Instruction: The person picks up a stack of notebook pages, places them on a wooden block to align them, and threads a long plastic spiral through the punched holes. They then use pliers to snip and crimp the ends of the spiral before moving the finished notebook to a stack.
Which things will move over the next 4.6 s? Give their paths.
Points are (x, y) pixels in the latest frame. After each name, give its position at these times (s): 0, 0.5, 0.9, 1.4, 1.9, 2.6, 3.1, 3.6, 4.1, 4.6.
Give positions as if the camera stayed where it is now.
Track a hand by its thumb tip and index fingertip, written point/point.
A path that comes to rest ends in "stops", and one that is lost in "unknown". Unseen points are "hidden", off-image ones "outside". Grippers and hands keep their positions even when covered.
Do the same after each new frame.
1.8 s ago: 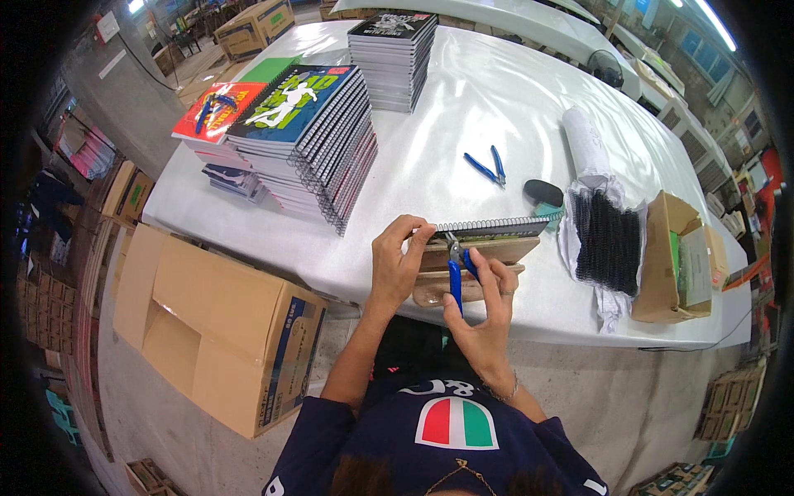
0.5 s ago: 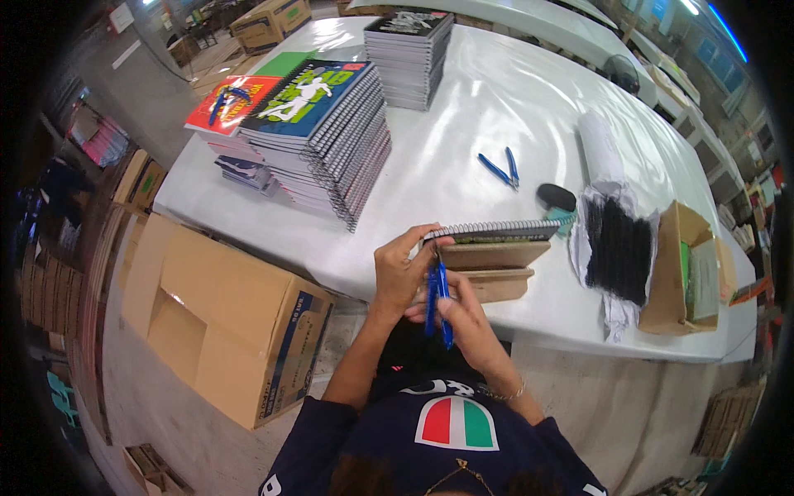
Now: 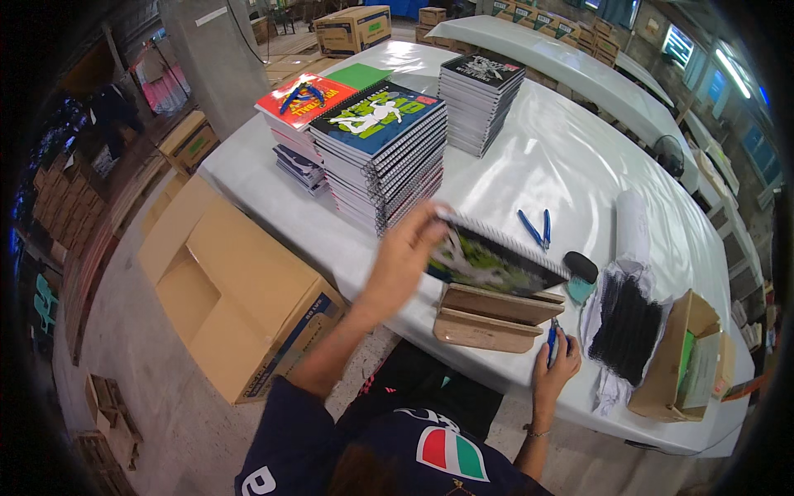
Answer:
spiral notebook with tennis cover: (494, 260) (362, 78) (365, 119) (370, 119) (365, 120) (377, 121) (377, 121) (388, 119) (392, 154) (397, 156)
wooden slotted block: (494, 319) (494, 319) (497, 303) (531, 268) (539, 259) stops
tall stack of spiral notebooks: (383, 169) (383, 169) (383, 169) (383, 169) (383, 169) (383, 169) (379, 173) (391, 178) (396, 215) (394, 207)
left hand: (441, 227)/(445, 214) (417, 12)/(419, 7) (426, 106)/(421, 98) (448, 117)/(430, 100) (443, 117)/(428, 97) (342, 126)/(312, 123) (328, 197)/(333, 195) (333, 190)/(341, 193) (338, 227)/(338, 220) (314, 231)/(322, 224)
right hand: (548, 348)/(563, 331) (544, 348)/(558, 333) (526, 334)/(564, 306) (566, 285)/(590, 272) (451, 213)/(453, 194) (442, 187)/(437, 176) (440, 188)/(434, 177) (446, 192)/(448, 178) (451, 239)/(456, 223) (544, 342)/(577, 332)

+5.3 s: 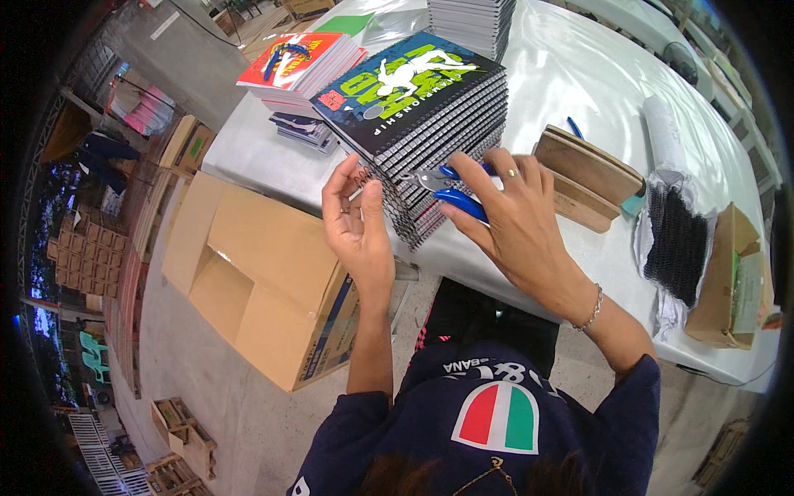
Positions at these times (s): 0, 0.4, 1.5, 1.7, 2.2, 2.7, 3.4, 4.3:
blue-handled pliers: (449, 187) (428, 178) (417, 170) (418, 170) (429, 170) (419, 168) (429, 178) (426, 183)
left hand: (370, 183)/(353, 159) (370, 178)/(362, 156) (365, 175)/(361, 157) (364, 174)/(360, 155) (365, 176)/(360, 155) (363, 175)/(360, 156) (355, 177)/(355, 152) (372, 183)/(369, 169)
right hand: (454, 208)/(461, 165) (432, 194)/(439, 152) (424, 187)/(445, 159) (425, 191)/(442, 162) (430, 188)/(441, 146) (423, 188)/(432, 145) (428, 193)/(440, 159) (431, 203)/(443, 176)

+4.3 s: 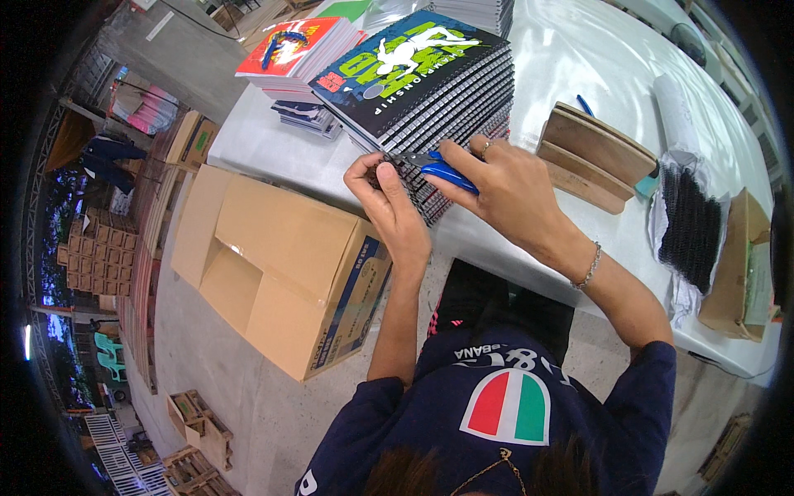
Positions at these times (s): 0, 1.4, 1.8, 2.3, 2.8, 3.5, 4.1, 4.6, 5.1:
blue-handled pliers: (434, 166) (447, 180) (444, 181) (450, 185) (460, 187) (449, 190) (458, 193) (451, 199) (455, 200)
bunch of black spiral offcuts: (375, 175) (379, 181) (381, 181) (383, 188) (386, 193) (394, 196) (398, 193) (397, 203) (397, 200)
left hand: (378, 168)/(375, 154) (379, 175)/(379, 158) (383, 172)/(380, 156) (388, 179)/(382, 164) (390, 185)/(387, 171) (401, 190)/(388, 173) (397, 195)/(390, 178) (404, 196)/(397, 184) (395, 199)/(389, 182)
right hand: (440, 187)/(452, 159) (445, 202)/(459, 175) (442, 197)/(453, 164) (447, 201)/(459, 167) (455, 202)/(465, 168) (448, 205)/(457, 176) (454, 207)/(463, 174) (448, 210)/(458, 183) (449, 214)/(458, 182)

